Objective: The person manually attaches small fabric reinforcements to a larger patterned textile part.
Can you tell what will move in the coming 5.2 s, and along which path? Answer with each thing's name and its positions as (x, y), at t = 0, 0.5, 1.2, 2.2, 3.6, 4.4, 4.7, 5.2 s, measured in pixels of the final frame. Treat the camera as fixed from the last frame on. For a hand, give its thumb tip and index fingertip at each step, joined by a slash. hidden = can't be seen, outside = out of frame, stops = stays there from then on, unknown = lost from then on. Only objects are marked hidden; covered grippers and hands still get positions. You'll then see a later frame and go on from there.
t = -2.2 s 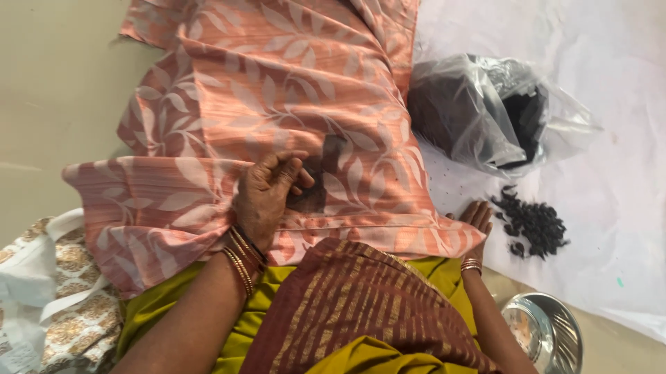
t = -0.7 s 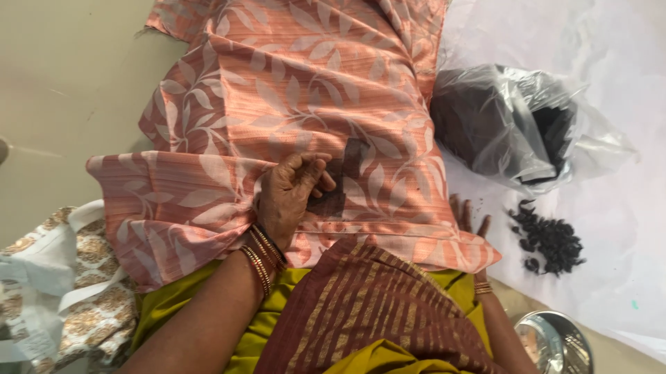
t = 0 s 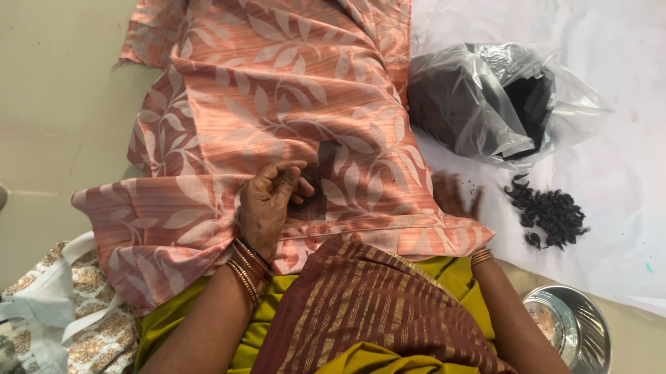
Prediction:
pile of small black twisted fabric pieces: (551, 214) (551, 214) (551, 214) (548, 215) (556, 206) stops
right hand: (441, 204)/(456, 176) (453, 219)/(480, 199) (464, 210)/(492, 196) (519, 226)/(503, 203) (526, 240)/(530, 236) (556, 240)/(573, 228) (506, 227)/(537, 223) (476, 264)/(476, 252)

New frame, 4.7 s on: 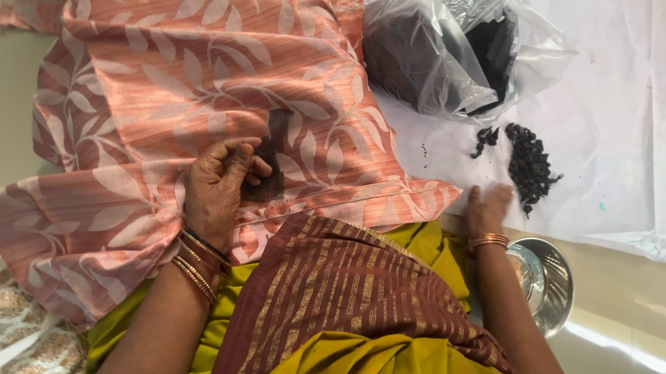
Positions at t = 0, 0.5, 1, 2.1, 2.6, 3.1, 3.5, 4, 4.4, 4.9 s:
pile of small black twisted fabric pieces: (529, 166) (529, 166) (529, 166) (529, 166) (529, 166) (529, 166) (529, 166) (520, 142) (523, 131) (526, 146)
left hand: (249, 148)/(260, 142) (253, 138)/(264, 136) (331, 149)/(332, 133) (448, 248)/(422, 218) (447, 246)/(421, 215) (449, 248)/(423, 219) (448, 244)/(423, 216) (440, 242)/(408, 219) (437, 245)/(405, 226) (437, 244)/(403, 226)
right hand: (477, 188)/(505, 182) (448, 227)/(448, 215) (413, 242)/(408, 224) (449, 205)/(464, 201) (469, 181)/(496, 180) (427, 206)/(441, 189) (461, 178)/(476, 170) (499, 138)/(552, 155) (522, 130)/(530, 141) (553, 128)/(550, 141)

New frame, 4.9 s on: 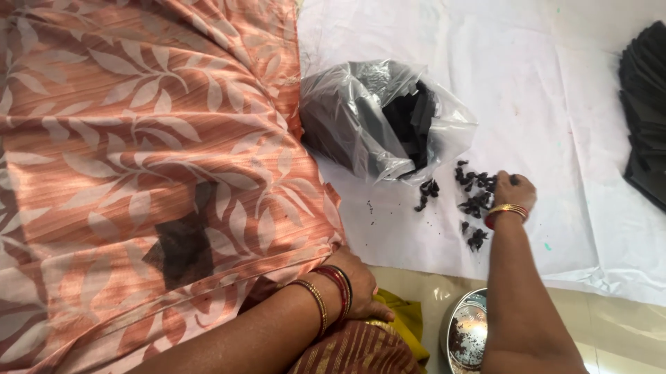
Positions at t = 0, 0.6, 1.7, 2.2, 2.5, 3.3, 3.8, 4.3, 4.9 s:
pile of small black twisted fabric pieces: (480, 195) (475, 183) (475, 183) (475, 183) (475, 183) (475, 183) (475, 183) (475, 183) (476, 178)
right hand: (504, 174)/(504, 186) (490, 223)/(511, 214) (461, 221)/(469, 219) (539, 220)/(556, 226) (527, 230)/(531, 213) (476, 238)/(470, 224) (458, 219)/(484, 223) (446, 219)/(468, 211) (464, 190)/(490, 177)

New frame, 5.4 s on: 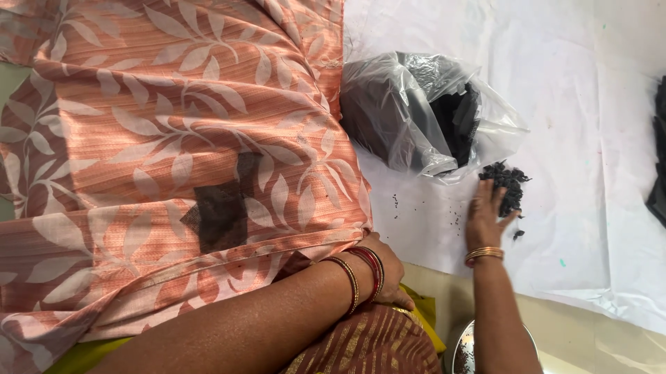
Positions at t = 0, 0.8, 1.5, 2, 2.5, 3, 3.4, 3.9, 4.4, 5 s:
pinch of tiny dark seeds: (395, 202) (395, 202) (445, 205) (449, 205) (452, 205) (455, 206) (447, 208) stops
left hand: (412, 311)/(377, 286) (413, 310)/(380, 283) (417, 309)/(389, 276) (417, 308)/(387, 280) (419, 307)/(388, 280) (417, 310)/(385, 283) (416, 306)/(387, 281) stops
right hand: (468, 199)/(478, 179) (443, 221)/(471, 210) (385, 234)/(389, 199) (392, 211)/(404, 180) (409, 216)/(425, 188) (416, 218)/(430, 190) (444, 229)/(473, 219) (433, 201)/(461, 182) (426, 221)/(448, 202) (430, 224)/(461, 215)

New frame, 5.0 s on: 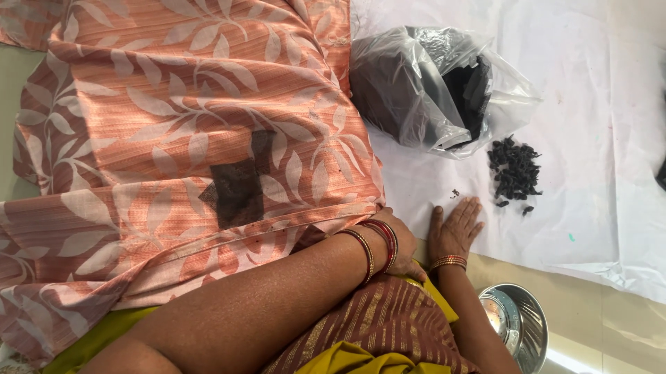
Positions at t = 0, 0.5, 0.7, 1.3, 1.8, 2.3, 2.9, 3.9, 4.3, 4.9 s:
pinch of tiny dark seeds: (455, 193) (455, 193) (455, 193) (455, 193) (450, 198) (454, 197) (502, 306) hidden hidden hidden
right hand: (439, 207)/(470, 199) (455, 202)/(478, 185) (458, 199)/(460, 178) (467, 201)/(462, 192) (455, 194)/(451, 194) (458, 196)/(464, 194) (502, 307)/(504, 303) (461, 220)/(443, 192) (469, 209)/(461, 194) (450, 198)/(450, 200)

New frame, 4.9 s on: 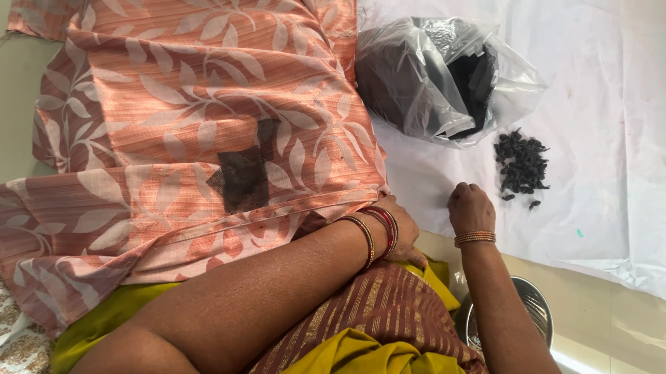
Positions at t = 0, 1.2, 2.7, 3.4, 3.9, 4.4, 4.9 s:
right hand: (455, 195)/(456, 196) (446, 224)/(471, 214) (451, 200)/(455, 193) (465, 191)/(466, 195) (523, 314)/(523, 311) (438, 212)/(454, 192) (458, 208)/(457, 196)

